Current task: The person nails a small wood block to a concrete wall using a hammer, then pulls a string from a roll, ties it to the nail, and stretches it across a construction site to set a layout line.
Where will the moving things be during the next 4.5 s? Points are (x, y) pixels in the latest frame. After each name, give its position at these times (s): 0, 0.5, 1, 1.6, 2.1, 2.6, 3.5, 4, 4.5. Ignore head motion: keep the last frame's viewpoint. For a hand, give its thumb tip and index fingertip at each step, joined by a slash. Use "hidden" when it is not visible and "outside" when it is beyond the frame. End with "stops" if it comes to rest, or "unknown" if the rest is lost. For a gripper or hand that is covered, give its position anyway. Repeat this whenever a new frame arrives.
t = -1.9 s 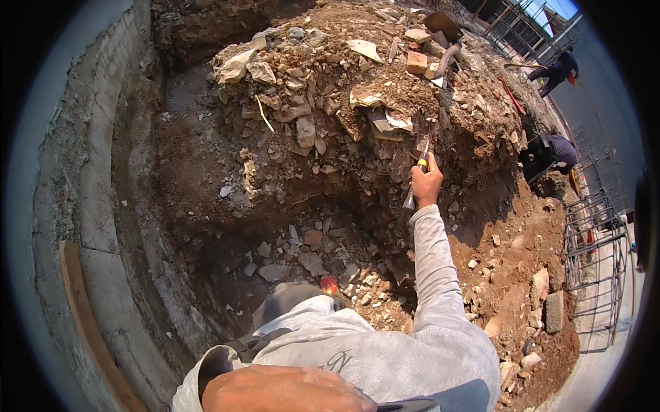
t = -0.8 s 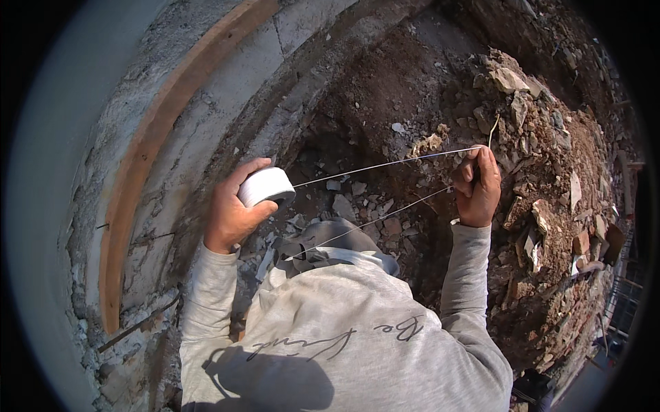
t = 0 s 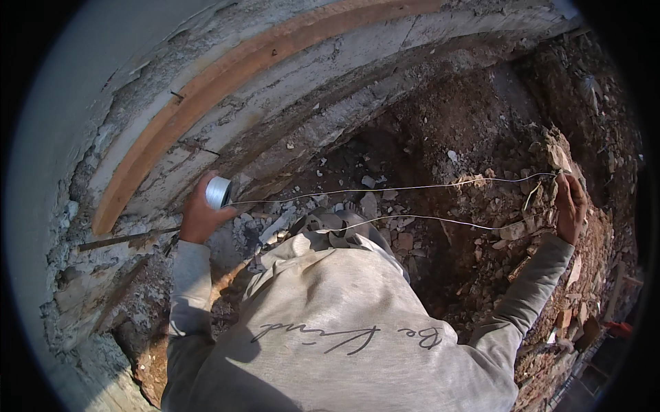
roll of white string: (219, 193) (179, 252) hidden hidden hidden hidden hidden hidden hidden
left hand: (230, 206)/(215, 175) (165, 313)/(156, 230) outside/(186, 405) (171, 208)/(181, 200) (249, 168)/(236, 137) (235, 149)/(236, 150) (245, 157)/(249, 160) (233, 154)/(238, 153) (224, 148)/(228, 143)
right hand: (562, 178)/(558, 180) (452, 74)/(457, 84) (321, 120)/(334, 118) (309, 104)/(310, 100) (258, 151)/(259, 147) (270, 144)/(245, 137) (258, 144)/(245, 136) (248, 154)/(236, 144) (232, 125)/(230, 118)

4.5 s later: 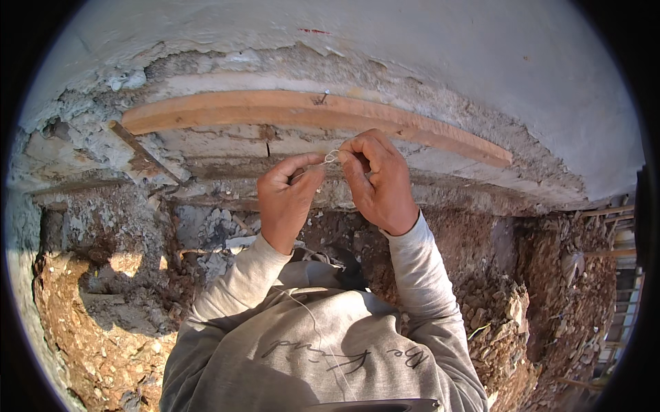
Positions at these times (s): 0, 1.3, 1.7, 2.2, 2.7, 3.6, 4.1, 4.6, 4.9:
roll of white string: hidden hidden hidden hidden hidden hidden (484, 329) (458, 237) (463, 232)
left hand: (319, 167)/(322, 165) (319, 125)/(321, 129) (312, 125)/(313, 126) (302, 122)/(314, 101) (305, 118)/(314, 105) (285, 155)/(276, 128) (493, 332)/(507, 288) (477, 238)/(475, 226) (480, 226)/(477, 226)
right hand: (347, 159)/(349, 154) (333, 142)/(335, 134) (340, 166)/(336, 159) (366, 159)/(361, 140) (351, 123)/(333, 103) (487, 369)/(500, 348) (456, 352)/(499, 331) (363, 309)/(388, 321) (315, 327)/(327, 341)

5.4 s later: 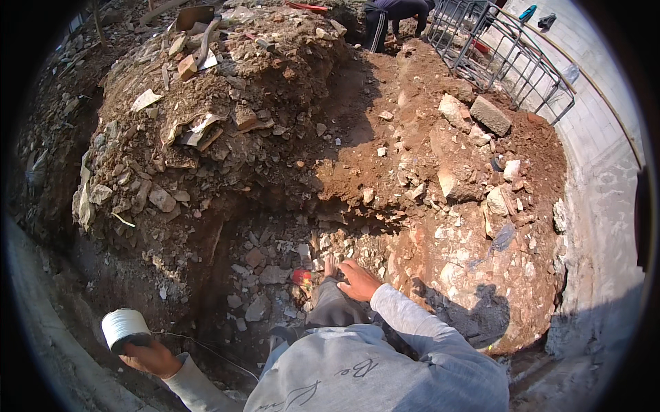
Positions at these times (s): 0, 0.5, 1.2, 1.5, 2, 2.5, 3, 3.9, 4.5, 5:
claw hammer with red shaft and black-yellow grip: (259, 41) (259, 41) (259, 41) (259, 41) (259, 41) (257, 42) (299, 9) (387, 13) outside outside
roll of white string: (126, 331) (173, 202) (240, 137) (200, 131) (217, 118) (220, 183) (254, 114) outside outside outside
left hand: (124, 335)/(115, 329) (168, 196)/(157, 187) (232, 128)/(229, 122) (193, 123)/(192, 121) (212, 109)/(211, 107) (215, 180)/(212, 175) (253, 112)/(247, 110) outside (336, 1)/(316, 7) outside
right hand: (344, 285)/(341, 264) (457, 165)/(465, 153) (373, 264)/(382, 273) (376, 252)/(380, 255) (383, 78)/(382, 80) (267, 50)/(275, 47) (310, 25)/(307, 25) (388, 18)/(384, 25) outside outside

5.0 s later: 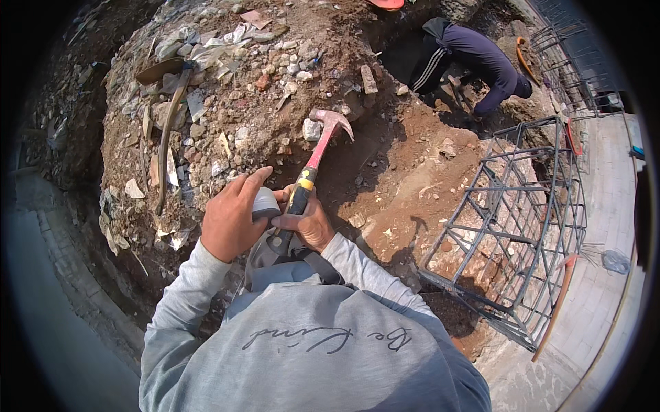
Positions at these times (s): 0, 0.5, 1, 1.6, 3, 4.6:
claw hammer with red shaft and black-yellow grip: (309, 173) (384, 135) (406, 112) (418, 21) outside outside
roll of white string: (264, 205) (323, 152) (356, 123) (380, 29) outside hidden
left hand: (261, 218)/(270, 170) (320, 155)/(336, 101) (355, 128)/(360, 76) (380, 31)/outside outside outside
right hand: (279, 222)/(279, 195) (333, 180)/(336, 152) (371, 147)/(365, 122) (405, 38)/(381, 29) outside outside

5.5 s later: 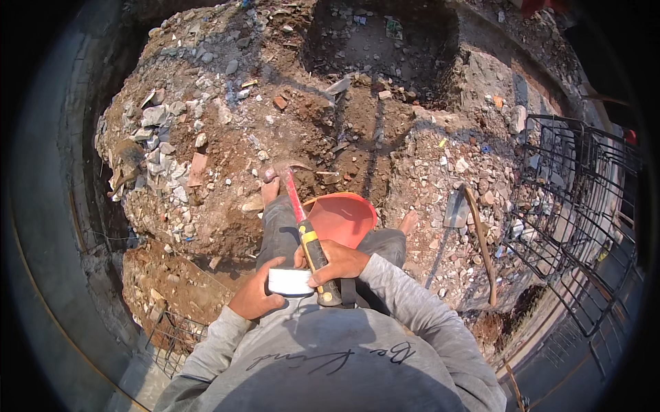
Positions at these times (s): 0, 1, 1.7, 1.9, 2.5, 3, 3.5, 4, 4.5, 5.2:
claw hammer with red shaft and black-yellow grip: (306, 229) (472, 307) (510, 370) (505, 383) (489, 395) (502, 397) (504, 394) (512, 395) (509, 407) outside
roll of white string: (291, 282) (459, 304) (510, 362) (508, 373) (493, 388) (506, 390) (507, 388) (516, 389) (513, 400) outside
left hand: (279, 292)/(279, 260) (409, 251)/(400, 250) (548, 304)/(539, 302) (567, 311)/(560, 309) (560, 358)/(555, 357) (564, 355)/(560, 355) (571, 352)/(569, 351) (569, 353)/(567, 352) (564, 351)/(563, 350) (518, 395)/(518, 392)
right hand: (310, 287)/(297, 266) (445, 323)/(449, 310) (504, 368)/(503, 364) (503, 378)/(502, 375) (490, 390)/(490, 387) (504, 391)/(504, 388) (507, 388)/(506, 387) (516, 389)/(515, 388) (513, 400)/(511, 401) outside

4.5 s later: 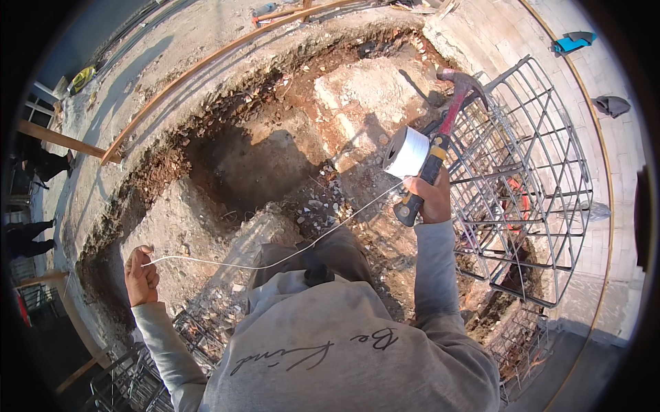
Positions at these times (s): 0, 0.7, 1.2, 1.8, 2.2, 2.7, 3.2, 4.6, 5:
claw hammer with red shaft and black-yellow grip: (440, 144) (480, 15) (418, 0) outside outside outside outside (166, 34) (161, 46)
roll of white string: (406, 152) (465, 15) outside outside outside outside outside (172, 27) (167, 39)
left hand: (135, 246)/(145, 249) (355, 64)/(350, 80) (341, 27)/(342, 34) outside outside outside outside (190, 42)/(191, 43) (189, 52)/(189, 53)
right hand: (410, 178)/(413, 164) (460, 19)/(465, 21) outside outside outside outside outside (173, 25)/(173, 26) (167, 37)/(165, 39)

